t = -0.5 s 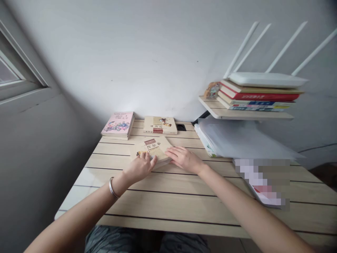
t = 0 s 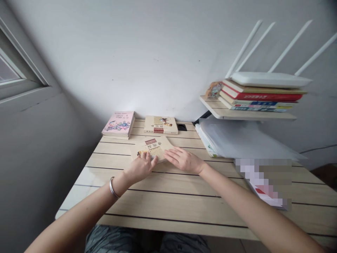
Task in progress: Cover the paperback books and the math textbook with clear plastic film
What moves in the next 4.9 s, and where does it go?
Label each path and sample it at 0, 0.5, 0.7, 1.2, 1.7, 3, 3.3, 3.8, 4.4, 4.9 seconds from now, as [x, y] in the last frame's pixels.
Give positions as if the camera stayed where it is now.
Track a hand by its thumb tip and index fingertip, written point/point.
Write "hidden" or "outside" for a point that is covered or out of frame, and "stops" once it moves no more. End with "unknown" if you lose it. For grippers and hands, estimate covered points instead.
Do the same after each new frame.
tan paperback book with clear film cover: [153, 152] [153, 151] [155, 154] [156, 146] [156, 146] [156, 147] [157, 146] [164, 143] stops
left hand: [149, 163]/[156, 157] [145, 163]/[151, 156] [142, 155]/[146, 152] [144, 129]/[144, 118] [149, 151]/[154, 143] [143, 158]/[150, 150] [141, 158]/[150, 150] [150, 155]/[157, 149] [144, 176]/[149, 167] [145, 168]/[147, 170]
right hand: [173, 160]/[163, 157] [174, 155]/[166, 154] [174, 153]/[168, 148] [170, 124]/[166, 119] [169, 125]/[165, 121] [175, 142]/[175, 139] [173, 137]/[173, 137] [180, 136]/[179, 135] [184, 175]/[177, 170] [183, 170]/[180, 172]

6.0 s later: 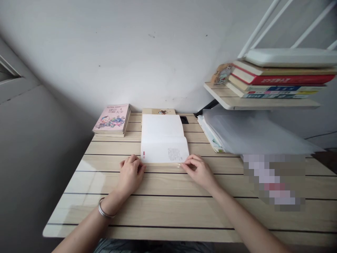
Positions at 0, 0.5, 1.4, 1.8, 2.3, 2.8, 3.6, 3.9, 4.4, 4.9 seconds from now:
left hand: [143, 165]/[142, 169] [144, 165]/[141, 170] [143, 165]/[141, 169] [141, 165]/[141, 169] [149, 170]/[161, 165] [149, 174]/[154, 163] [143, 164]/[143, 169] [143, 164]/[143, 169] [143, 164]/[143, 168] [150, 170]/[156, 169]

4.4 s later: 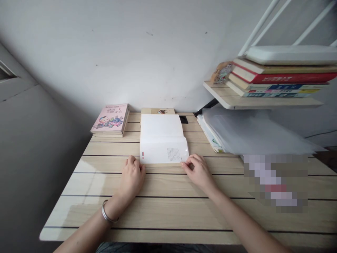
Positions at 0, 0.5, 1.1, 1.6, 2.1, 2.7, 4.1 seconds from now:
left hand: [141, 165]/[141, 169] [149, 171]/[155, 170] [152, 179]/[158, 166] [152, 179]/[157, 166] [153, 179]/[156, 165] [162, 188]/[156, 165] [165, 191]/[159, 166]
right hand: [183, 162]/[188, 168] [183, 162]/[188, 168] [183, 162]/[188, 168] [184, 163]/[188, 168] [184, 163]/[188, 168] [184, 163]/[188, 168] [189, 164]/[191, 153]

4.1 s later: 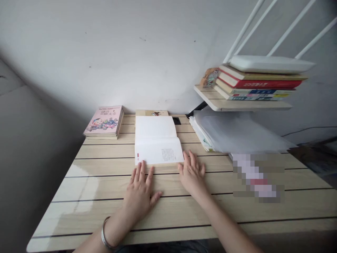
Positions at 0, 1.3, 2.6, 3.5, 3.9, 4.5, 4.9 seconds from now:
tan paperback book with clear film cover: [157, 140] [158, 139] [157, 126] [157, 141] stops
left hand: [161, 191]/[154, 167] [134, 145]/[132, 143] [138, 114]/[133, 104] [138, 175]/[144, 176] [139, 172]/[144, 171] [141, 165]/[138, 154] [141, 162]/[134, 151]
right hand: [183, 163]/[185, 153] [187, 144]/[182, 141] [174, 115]/[176, 115] [185, 171]/[175, 168] [179, 171]/[172, 171] [172, 170]/[169, 170] [158, 168]/[156, 171]

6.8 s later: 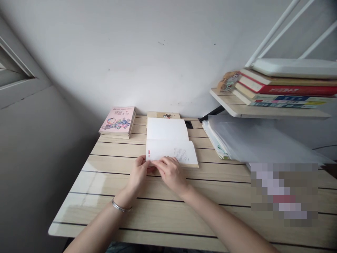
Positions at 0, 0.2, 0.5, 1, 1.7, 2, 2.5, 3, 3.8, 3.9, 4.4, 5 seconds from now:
left hand: [153, 159]/[152, 158] [152, 159]/[151, 157] [153, 160]/[152, 158] [152, 162]/[152, 158] [152, 162]/[152, 159] [151, 163]/[149, 155] [152, 174]/[156, 173] [150, 169]/[150, 173] [149, 165]/[147, 170] stops
right hand: [157, 164]/[152, 164] [157, 164]/[153, 165] [156, 163]/[155, 164] [156, 162]/[157, 164] [156, 162]/[158, 162] [160, 174]/[158, 171] [173, 172]/[170, 173] [192, 166]/[192, 171] [191, 164]/[191, 168] stops

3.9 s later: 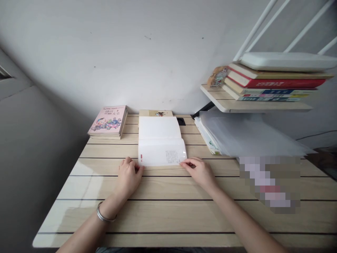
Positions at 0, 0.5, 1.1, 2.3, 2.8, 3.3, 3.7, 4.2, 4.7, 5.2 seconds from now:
left hand: [141, 166]/[139, 171] [140, 165]/[139, 172] [140, 166]/[138, 170] [164, 188]/[158, 166] [163, 187]/[158, 166] [162, 187]/[158, 166] [161, 187]/[158, 167] [160, 187]/[157, 166] [139, 175]/[145, 167] [139, 169]/[143, 164]
right hand: [183, 162]/[183, 166] [182, 162]/[183, 166] [181, 162]/[183, 166] [183, 162]/[183, 163] [162, 161]/[165, 149] [187, 164]/[186, 151] [200, 165]/[195, 151] [162, 181]/[167, 164] [185, 176]/[182, 166] [194, 168]/[186, 164]

